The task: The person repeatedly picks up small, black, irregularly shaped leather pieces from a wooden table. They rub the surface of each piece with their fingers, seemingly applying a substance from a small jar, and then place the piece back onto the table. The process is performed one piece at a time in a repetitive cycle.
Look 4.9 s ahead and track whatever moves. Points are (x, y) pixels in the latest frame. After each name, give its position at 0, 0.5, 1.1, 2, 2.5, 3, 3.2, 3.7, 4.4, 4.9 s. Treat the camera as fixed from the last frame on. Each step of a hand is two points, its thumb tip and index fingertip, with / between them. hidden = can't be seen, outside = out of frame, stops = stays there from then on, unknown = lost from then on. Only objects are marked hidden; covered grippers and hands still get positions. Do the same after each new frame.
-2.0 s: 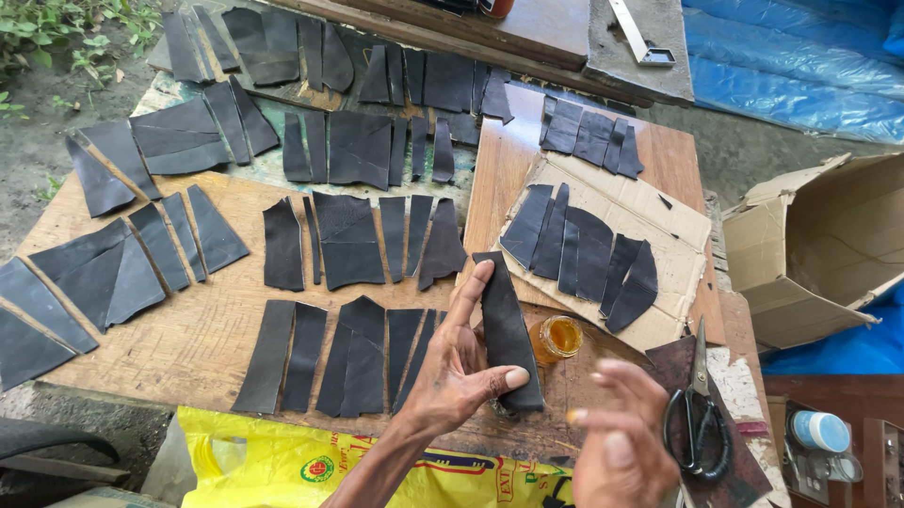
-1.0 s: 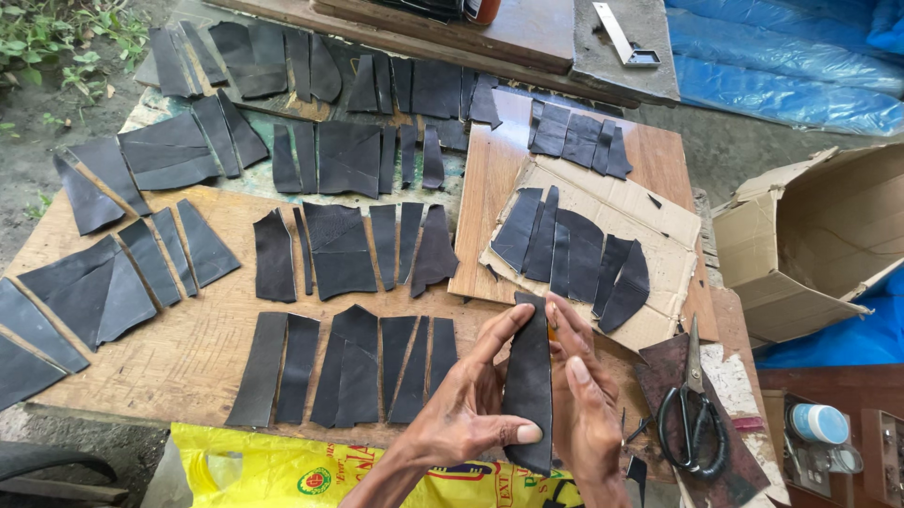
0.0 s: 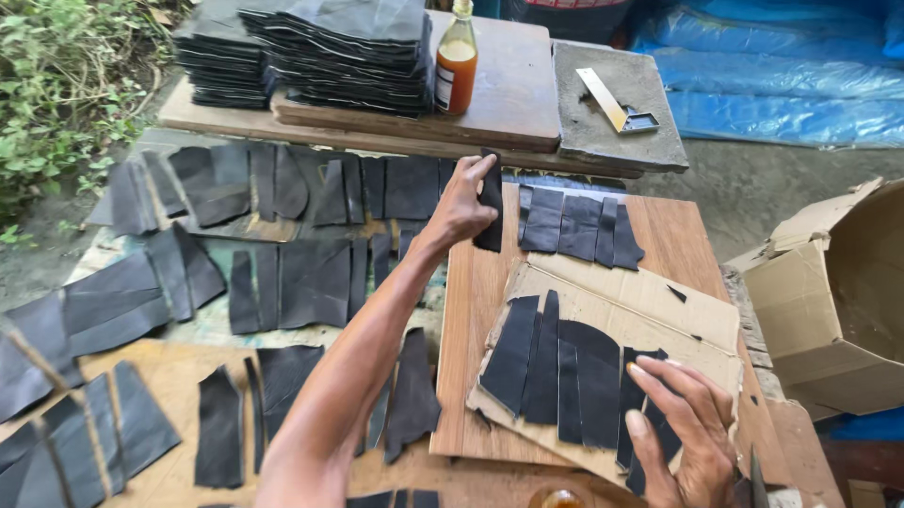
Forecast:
narrow pointed black leather strip: (524, 213) (524, 213) (524, 213) (519, 209) (532, 168) (423, 464) outside outside outside outside
left hand: (491, 211)/(490, 156) (493, 200)/(510, 162) (493, 201)/(508, 166) (513, 196)/(521, 183) (529, 162)/(533, 141) (433, 414)/(435, 361) outside/(436, 507) outside outside outside
right hand: (636, 415)/(641, 373) (599, 380)/(610, 342) (595, 276)/(608, 231) (537, 232)/(564, 175) (546, 242)/(559, 177) outside outside outside outside outside

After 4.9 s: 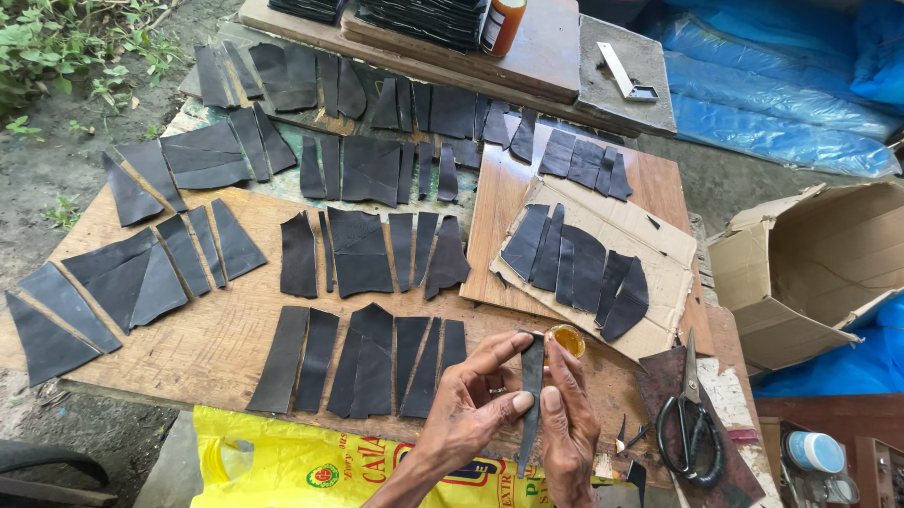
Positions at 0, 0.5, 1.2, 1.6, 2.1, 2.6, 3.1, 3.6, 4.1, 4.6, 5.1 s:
narrow pointed black leather strip: (531, 395) (526, 364) (513, 332) (513, 322) (509, 319) (533, 364) (507, 366) (491, 352) (497, 342) (525, 373) (548, 387)
left hand: (531, 397)/(528, 337) (529, 384)/(516, 310) (524, 373)/(494, 276) (525, 359)/(491, 263) (520, 348)/(484, 266) (531, 401)/(528, 307) (512, 349)/(507, 321) (471, 350)/(490, 318) (485, 362)/(474, 343) (521, 397)/(533, 347) (538, 414)/(554, 356)
right hand: (553, 393)/(555, 347) (548, 414)/(541, 367) (559, 427)/(549, 398) (567, 426)/(547, 363) (526, 412)/(541, 374) (568, 399)/(575, 335) (594, 376)/(571, 354) (598, 365)/(578, 351) (607, 366)/(581, 351) (605, 358)/(576, 360) (569, 370)/(583, 320)

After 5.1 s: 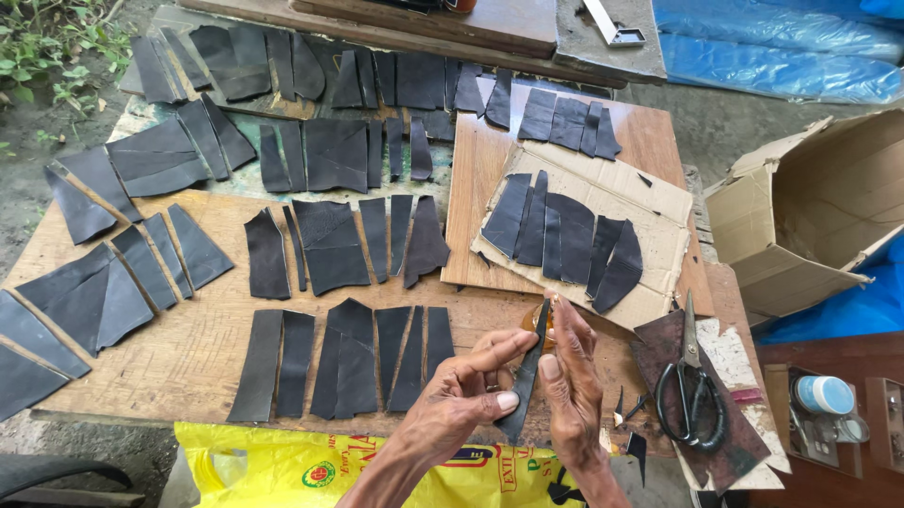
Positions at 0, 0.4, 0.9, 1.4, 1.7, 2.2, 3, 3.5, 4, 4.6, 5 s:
narrow pointed black leather strip: (527, 375) (528, 375) (522, 370) (527, 373) (528, 376) (528, 375) (521, 365) (520, 351) (525, 355) (522, 352) (524, 325)
left hand: (515, 407)/(532, 341) (516, 408)/(533, 343) (507, 401)/(528, 332) (512, 406)/(534, 340) (512, 410)/(536, 346) (511, 406)/(534, 341) (509, 397)/(528, 331) (510, 387)/(522, 314) (514, 391)/(527, 318) (513, 386)/(525, 313) (524, 378)/(522, 283)
right hand: (547, 356)/(559, 302) (554, 368)/(555, 315) (596, 377)/(572, 335) (596, 365)/(567, 320) (598, 356)/(565, 303) (590, 361)/(570, 308) (572, 373)/(550, 331) (559, 387)/(540, 343) (560, 380)/(550, 339) (544, 413)/(538, 371) (604, 427)/(541, 355)

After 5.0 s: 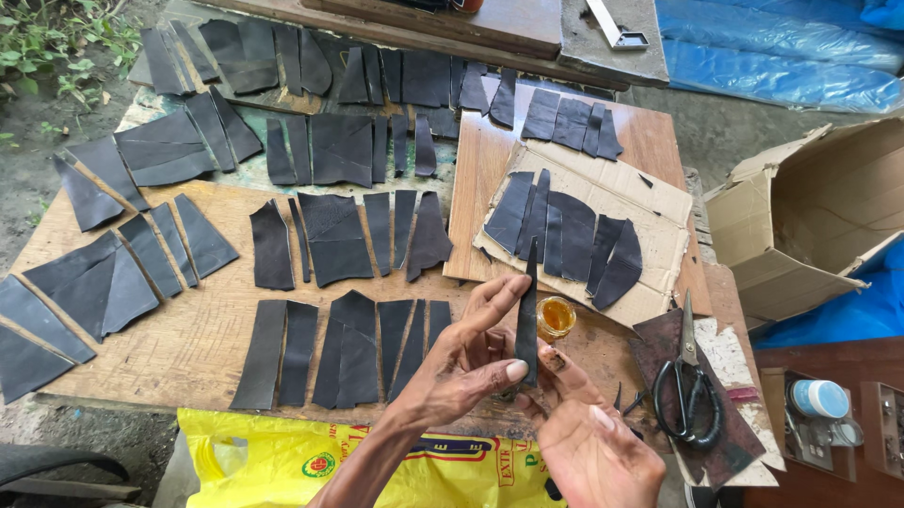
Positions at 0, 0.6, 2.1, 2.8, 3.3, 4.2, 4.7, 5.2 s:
narrow pointed black leather strip: (527, 319) (527, 318) (523, 318) (516, 312) (521, 299) (563, 210) (582, 81) (524, 74)
left hand: (526, 371)/(525, 278) (527, 368)/(526, 275) (529, 370)/(525, 277) (524, 360)/(516, 275) (527, 349)/(513, 270) (558, 257)/(559, 191) (535, 162)/(526, 117) (520, 109)/(510, 71)
right hand: (605, 420)/(543, 350) (606, 416)/(542, 350) (547, 393)/(542, 341) (543, 410)/(540, 370) (570, 414)/(544, 379) (566, 282)/(597, 242) (611, 106)/(666, 9) (596, 105)/(622, 52)

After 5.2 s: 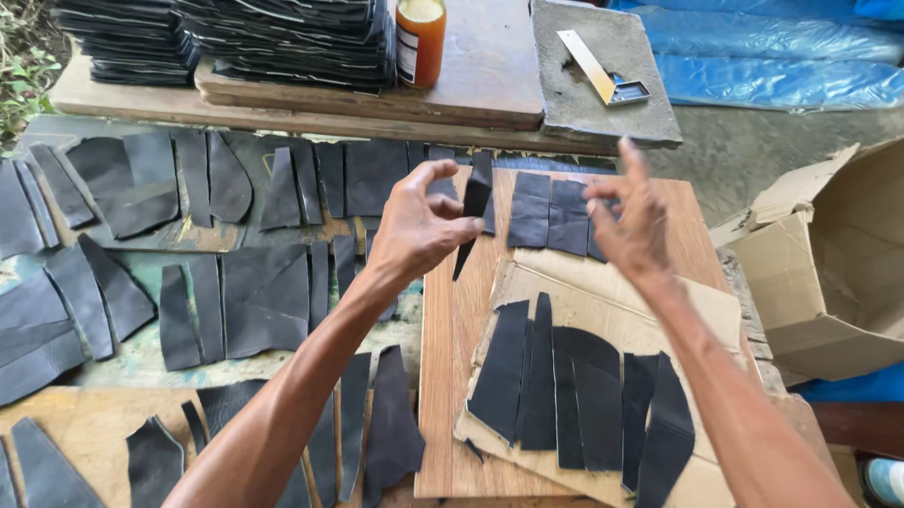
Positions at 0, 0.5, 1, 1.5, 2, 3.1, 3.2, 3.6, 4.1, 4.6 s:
narrow pointed black leather strip: (472, 219) (473, 211) (508, 180) (508, 172) (492, 198) stops
wide rectangular black leather piece: (530, 210) (530, 210) (530, 210) (530, 210) (530, 210) (582, 196) (615, 201) outside outside outside
left hand: (481, 229)/(460, 167) (478, 223)/(454, 172) (517, 182)/(486, 150) (510, 182)/(487, 151) (510, 142)/(498, 113) (480, 223)/(480, 209) (458, 228)/(465, 222) (504, 467)/(530, 407) outside outside
right hand: (591, 197)/(621, 126) (518, 221)/(550, 157) (542, 217)/(571, 161) (518, 224)/(540, 166) (528, 224)/(550, 163) (614, 191)/(661, 123) (659, 191)/(732, 104) outside/(813, 355) outside outside

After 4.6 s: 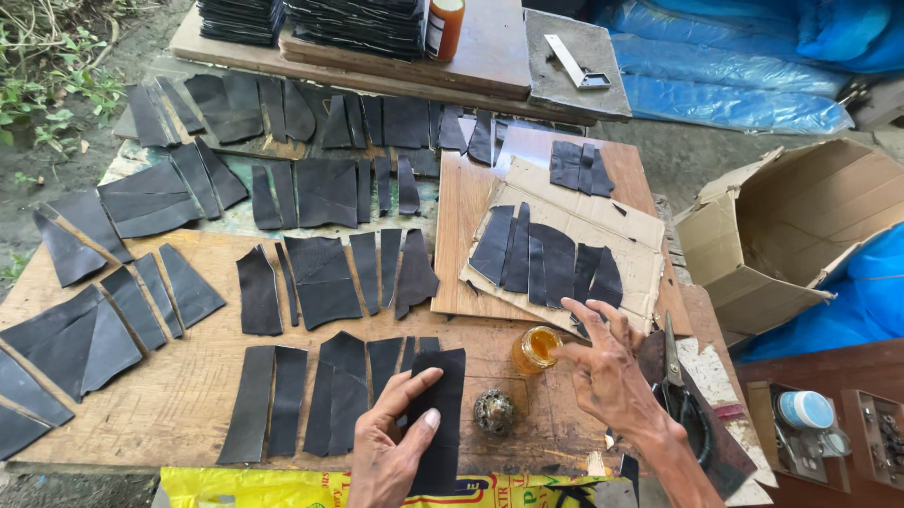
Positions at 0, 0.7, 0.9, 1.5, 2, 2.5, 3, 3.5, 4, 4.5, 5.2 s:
wide rectangular black leather piece: (435, 421) (457, 417) (470, 413) (490, 415) (481, 395) (478, 380) (472, 373) (484, 383) (499, 404) (494, 401) (486, 391)
left hand: (436, 416)/(439, 378) (458, 409)/(460, 360) (478, 414)/(471, 351) (507, 436)/(489, 350) (500, 417)/(476, 330) (505, 422)/(464, 314) (495, 408)/(456, 311) (506, 425)/(472, 317) (520, 454)/(495, 337) (510, 455)/(492, 337) (511, 436)/(481, 325)
right hand: (583, 373)/(555, 359) (573, 350)/(550, 360) (553, 372)/(547, 343) (534, 397)/(532, 350) (526, 442)/(516, 390) (523, 454)/(520, 413) (584, 447)/(536, 412) (569, 431)/(517, 370) (550, 390)/(535, 331) (547, 417)/(532, 349) (540, 461)/(524, 400)

